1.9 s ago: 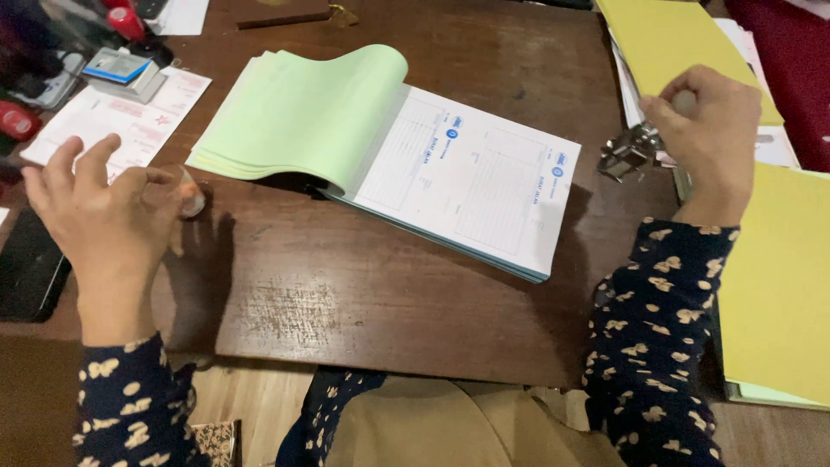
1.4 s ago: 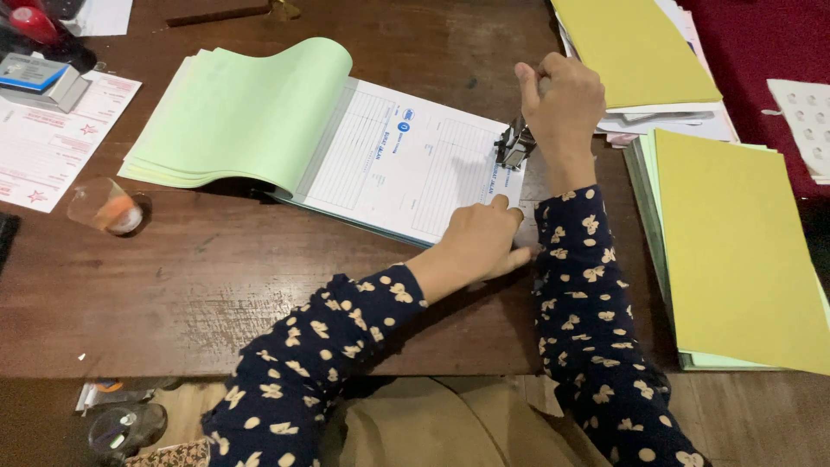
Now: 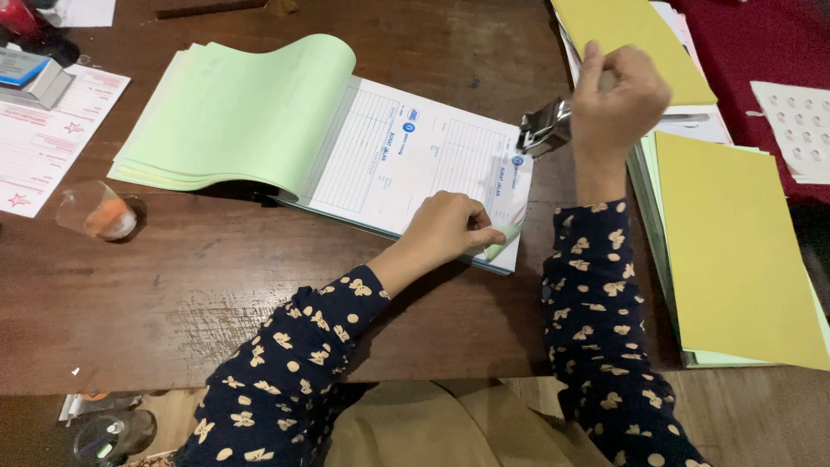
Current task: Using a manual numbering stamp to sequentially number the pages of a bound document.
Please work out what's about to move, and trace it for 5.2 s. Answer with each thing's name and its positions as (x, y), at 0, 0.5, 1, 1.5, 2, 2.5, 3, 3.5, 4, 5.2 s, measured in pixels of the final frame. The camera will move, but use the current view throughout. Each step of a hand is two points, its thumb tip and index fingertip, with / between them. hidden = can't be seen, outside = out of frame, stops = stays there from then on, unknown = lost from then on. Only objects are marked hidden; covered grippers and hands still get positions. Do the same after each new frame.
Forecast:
metal numbering stamp: (554, 125) (531, 141) (512, 155) (520, 151) (554, 124) (519, 144) (553, 123) (522, 138) (516, 160) (522, 140)
left hand: (505, 241)/(483, 236) (513, 252)/(488, 230) (506, 238)/(494, 240) (510, 243)/(479, 217) (509, 242)/(476, 237) (511, 242)/(506, 173) (510, 240)/(477, 236) (508, 240)/(491, 239) (507, 240)/(507, 223) (511, 250)/(478, 249)
right hand: (594, 41)/(600, 82) (525, 65)/(534, 94) (520, 77)/(530, 105) (535, 69)/(542, 101) (607, 40)/(609, 77) (530, 71)/(538, 103) (610, 36)/(611, 80) (544, 59)/(550, 90) (525, 77)/(533, 105) (536, 65)/(545, 98)

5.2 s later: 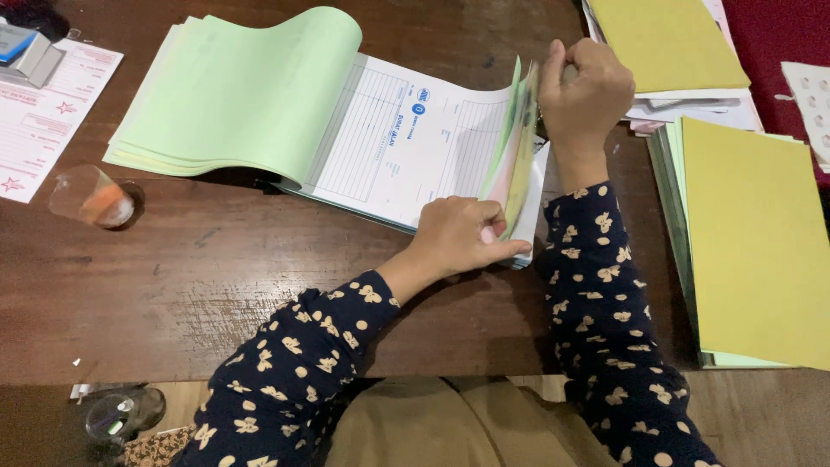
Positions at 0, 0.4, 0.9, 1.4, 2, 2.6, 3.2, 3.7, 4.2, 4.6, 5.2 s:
metal numbering stamp: (542, 127) (607, 107) (533, 132) (542, 132) (638, 107) (530, 137) (538, 134) (541, 130) (528, 139) (607, 103) (653, 106)
bound pad of white and colored forms: (327, 130) (328, 128) (330, 128) (330, 130) (338, 132) (343, 142) (334, 135) (334, 135) (327, 130) stops
left hand: (527, 245)/(492, 243) (526, 243)/(472, 231) (493, 216)/(463, 223) (496, 220)/(521, 175) (463, 200)/(455, 195) (322, 170)/(301, 114) (113, 210)/(88, 215) (379, 195)/(364, 193) (537, 240)/(526, 214) (531, 242)/(505, 239) (532, 224)/(505, 227)
right hand: (561, 44)/(569, 80) (700, 1)/(696, 64) (560, 48)/(568, 81) (576, 46)/(586, 88) (752, 2)/(729, 59) (540, 54)/(557, 81) (547, 46)/(570, 70) (561, 37)/(572, 78) (551, 53)/(558, 86) outside/(686, 53) outside/(750, 62)

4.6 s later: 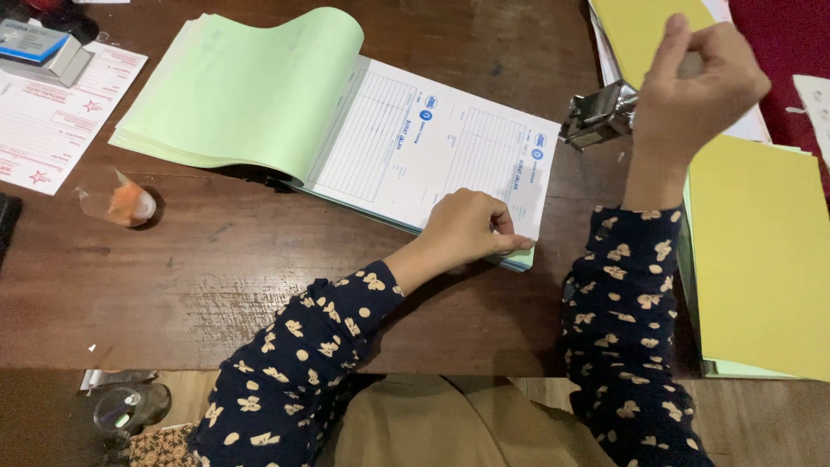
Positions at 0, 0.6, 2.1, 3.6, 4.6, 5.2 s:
metal numbering stamp: (607, 113) (655, 117) (540, 153) (572, 124) (539, 141) (576, 121)
left hand: (531, 247)/(505, 244) (532, 229)/(505, 231) (524, 239)/(537, 204) (532, 245)/(488, 234) (514, 227)/(492, 232) (521, 241)/(525, 231)
right hand: (686, 12)/(684, 66) (772, 6)/(746, 75) (558, 58)/(569, 88) (631, 31)/(629, 67) (565, 58)/(571, 90) (636, 27)/(635, 67)

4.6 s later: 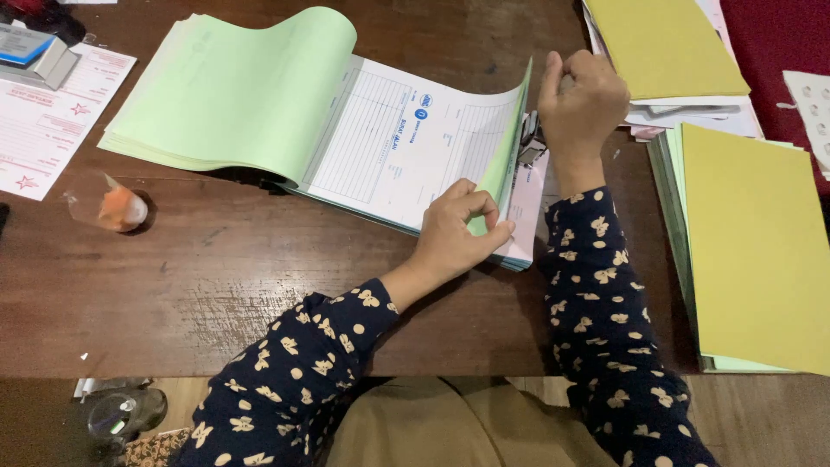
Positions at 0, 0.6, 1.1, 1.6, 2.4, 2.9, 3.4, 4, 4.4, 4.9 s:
metal numbering stamp: (533, 137) (571, 117) (527, 138) (576, 113) (590, 105) (535, 131) (533, 135) (609, 133) (613, 125) (613, 125)
bound pad of white and colored forms: (324, 131) (317, 132) (317, 131) (318, 133) (320, 126) (319, 128) (318, 128) (341, 135) (332, 133) (358, 190)
left hand: (509, 224)/(488, 230) (517, 238)/(520, 229) (500, 224)/(523, 180) (518, 241)/(504, 244) (520, 233)/(517, 231) (494, 215)/(476, 229) (492, 216)/(476, 227) (137, 126)/(66, 41) (213, 165)/(229, 111) (223, 218)/(249, 160)
right hand: (557, 54)/(564, 86) (629, 22)/(628, 62) (555, 52)/(561, 85) (645, 16)/(645, 66) (667, 6)/(666, 61) (571, 46)/(580, 87) (568, 49)/(568, 86) (669, 48)/(668, 78) (496, 87)/(513, 88) (499, 168)/(513, 152)

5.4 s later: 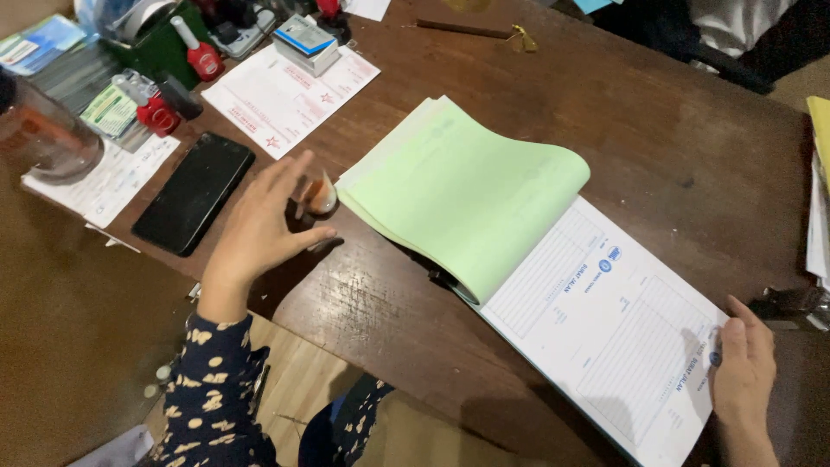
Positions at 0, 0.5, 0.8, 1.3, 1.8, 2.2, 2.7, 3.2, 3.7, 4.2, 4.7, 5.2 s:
metal numbering stamp: (798, 306) (798, 306) (798, 306) (824, 328) (822, 332) outside (755, 308) (825, 304) (752, 291) (802, 314) (729, 300) (819, 304)
bound pad of white and colored forms: (532, 259) (523, 258) (523, 258) (529, 254) (549, 260) (564, 235) (560, 225) (561, 211) (557, 202) stops
small clear plastic cup with orange sponge: (315, 195) (288, 158) (299, 154) stops
left hand: (334, 237)/(310, 153) (298, 172)/(293, 150) (331, 161)/(308, 154) (440, 292)/(391, 277) (537, 388)/(518, 375) (564, 367)/(538, 351) (677, 457)/(695, 400) (555, 316)/(600, 273) (679, 414)/(688, 356) (666, 386)/(614, 354) (666, 377)/(665, 367) (673, 382)/(633, 359)
right hand: (737, 322)/(732, 303) (765, 293)/(746, 276) outside outside outside outside (813, 244)/(818, 284) outside (807, 230)/(823, 270) outside (807, 231)/(795, 275) outside

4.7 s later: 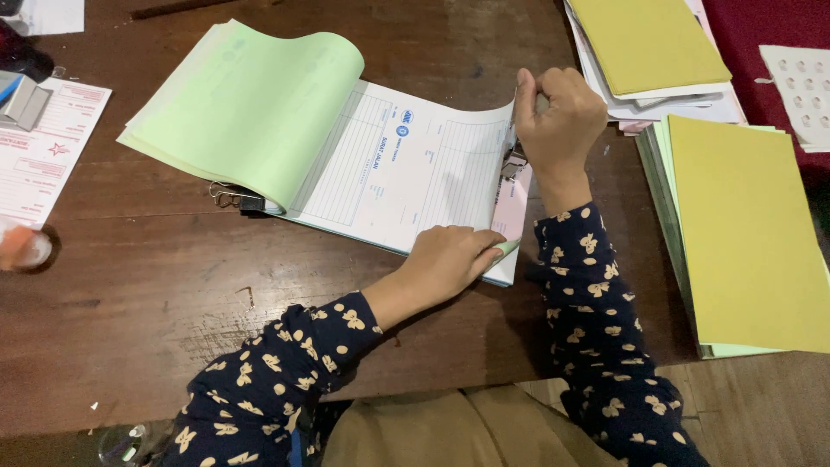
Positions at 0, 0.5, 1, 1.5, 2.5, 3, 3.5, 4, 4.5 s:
metal numbering stamp: (516, 157) (565, 126) (511, 163) (516, 157) (515, 158) (524, 148) (550, 135) (521, 145) (518, 165)
left hand: (498, 252)/(500, 242) (504, 253)/(472, 251) (497, 253)/(492, 240) (504, 256)/(461, 250) (503, 263)/(491, 185) (503, 259)/(460, 257) (500, 259)/(469, 254) (497, 256)/(482, 250) (500, 256)/(479, 225)
right hand: (527, 68)/(541, 110) (621, 32)/(619, 79) (524, 82)/(534, 119) (532, 70)/(542, 109) (528, 75)/(540, 113) (551, 62)/(552, 105) (601, 45)/(602, 86) (547, 63)/(550, 106) (526, 82)/(536, 117)

